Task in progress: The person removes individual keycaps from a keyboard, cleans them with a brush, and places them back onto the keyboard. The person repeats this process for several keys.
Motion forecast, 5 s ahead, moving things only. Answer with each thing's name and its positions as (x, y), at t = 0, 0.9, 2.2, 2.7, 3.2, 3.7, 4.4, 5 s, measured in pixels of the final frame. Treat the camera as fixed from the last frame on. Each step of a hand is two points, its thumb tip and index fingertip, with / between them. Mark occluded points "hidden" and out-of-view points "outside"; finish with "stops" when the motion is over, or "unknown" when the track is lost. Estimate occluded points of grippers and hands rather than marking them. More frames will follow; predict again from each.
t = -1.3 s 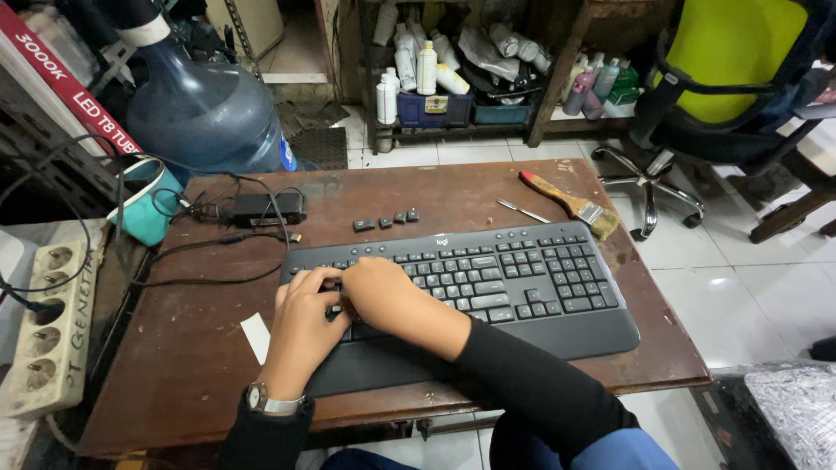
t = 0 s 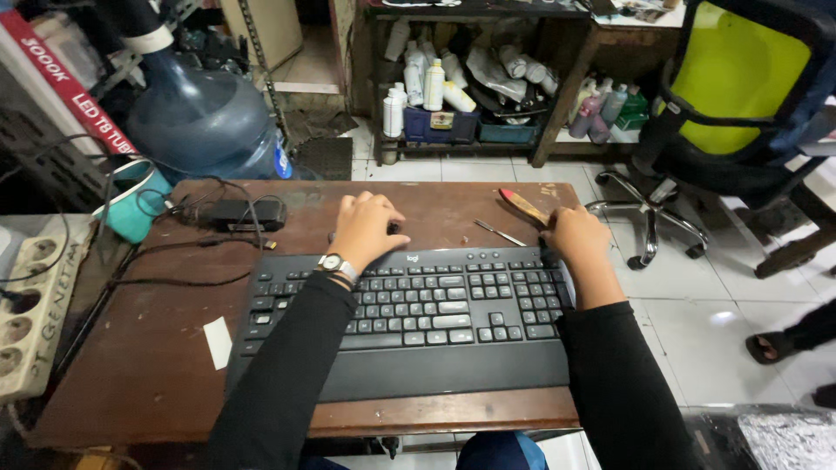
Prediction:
wooden paintbrush with red tip: (546, 222) (554, 171) (501, 210) (523, 216) (531, 209) (528, 216) (512, 219) (486, 245)
small black keycap: (393, 228) (418, 213) (433, 231) (435, 232) (437, 233) (437, 237) (437, 242) hidden
left hand: (405, 241)/(402, 223) (420, 224)/(423, 210) (432, 237)/(435, 225) (439, 245)/(440, 216) (437, 244)/(439, 216) (437, 246)/(439, 223) (437, 249)/(424, 195) (430, 263)/(436, 211)
right hand: (546, 235)/(551, 224) (532, 180)/(539, 167) (468, 226)/(485, 208) (475, 232)/(494, 215) (489, 221)/(509, 208) (479, 232)/(498, 216) (465, 232)/(485, 223) (437, 264)/(457, 252)

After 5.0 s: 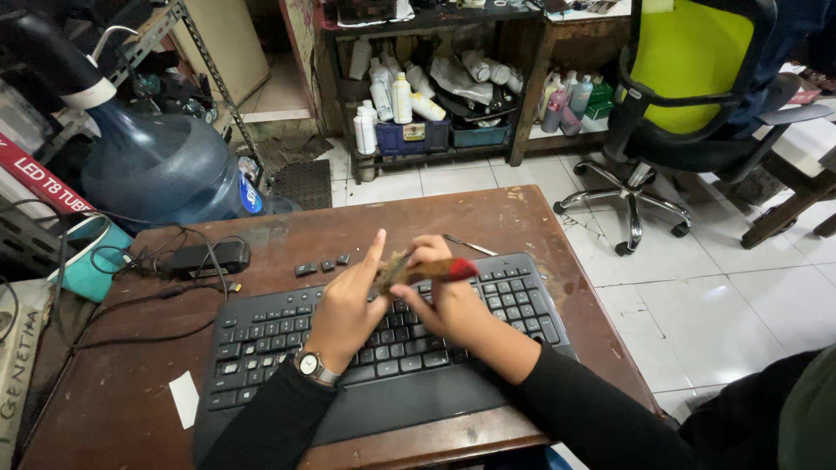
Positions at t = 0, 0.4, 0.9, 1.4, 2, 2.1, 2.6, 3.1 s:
wooden paintbrush with red tip: (425, 270) (430, 266) (438, 248) (456, 234) (436, 261) (449, 236) (496, 188) (493, 227)
small black keycap: hidden hidden hidden (395, 273) (394, 272) (394, 271) (384, 267) (306, 294)
left hand: (391, 288)/(386, 235) (391, 287)/(387, 240) (392, 280)/(388, 237) (398, 277)/(389, 237) (392, 285)/(396, 257) (396, 279)/(396, 258) (389, 274)/(390, 251) (313, 300)/(315, 281)
right hand: (393, 290)/(412, 274) (397, 284)/(417, 265) (412, 262)/(430, 245) (428, 248)/(444, 232) (404, 281)/(423, 261) (423, 252)/(442, 233) (494, 216)/(504, 191) (494, 232)/(496, 215)

